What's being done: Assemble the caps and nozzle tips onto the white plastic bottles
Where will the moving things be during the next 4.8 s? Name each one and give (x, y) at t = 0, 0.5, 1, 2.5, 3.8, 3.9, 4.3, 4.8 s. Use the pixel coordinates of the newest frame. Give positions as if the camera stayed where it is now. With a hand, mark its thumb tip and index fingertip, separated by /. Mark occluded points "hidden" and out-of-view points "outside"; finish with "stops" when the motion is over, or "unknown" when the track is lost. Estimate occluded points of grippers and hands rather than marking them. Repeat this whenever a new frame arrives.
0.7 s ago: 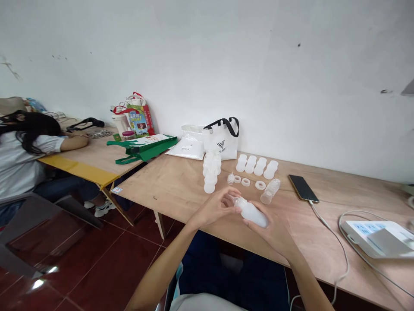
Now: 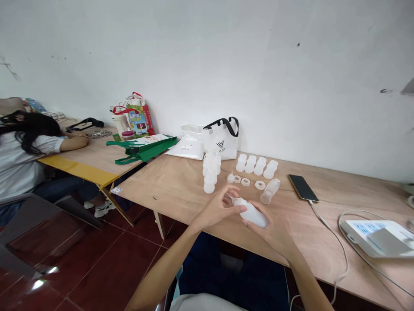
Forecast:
white plastic bottle: (254, 214) (252, 215) (254, 215) (261, 201) (257, 213) (257, 214) (258, 218) (253, 218)
white screw collar with nozzle tip: (239, 204) (238, 205) (239, 204) (254, 190) (242, 203) (243, 203) (242, 207) (242, 202)
clear plastic cap: (266, 198) (266, 198) (266, 198) hidden (233, 198) (233, 198) (235, 203) (236, 196)
left hand: (246, 211)/(242, 193) (245, 209)/(240, 198) (246, 213)/(241, 199) (242, 208)/(239, 198) (243, 199)/(234, 197) (244, 200)/(234, 197) (246, 214)/(236, 203) (248, 208)/(240, 191)
right hand: (245, 219)/(245, 205) (244, 221)/(244, 205) (245, 220)/(245, 206) (255, 200)/(256, 193) (249, 217)/(250, 202) (249, 217)/(249, 201) (247, 222)/(246, 209) (245, 216)/(245, 200)

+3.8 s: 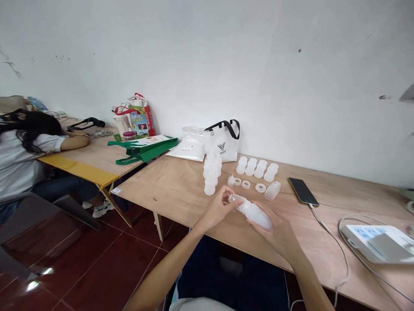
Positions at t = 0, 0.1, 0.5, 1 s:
left hand: (245, 201)/(235, 199) (245, 203)/(235, 199) (248, 217)/(238, 205) (249, 210)/(242, 193)

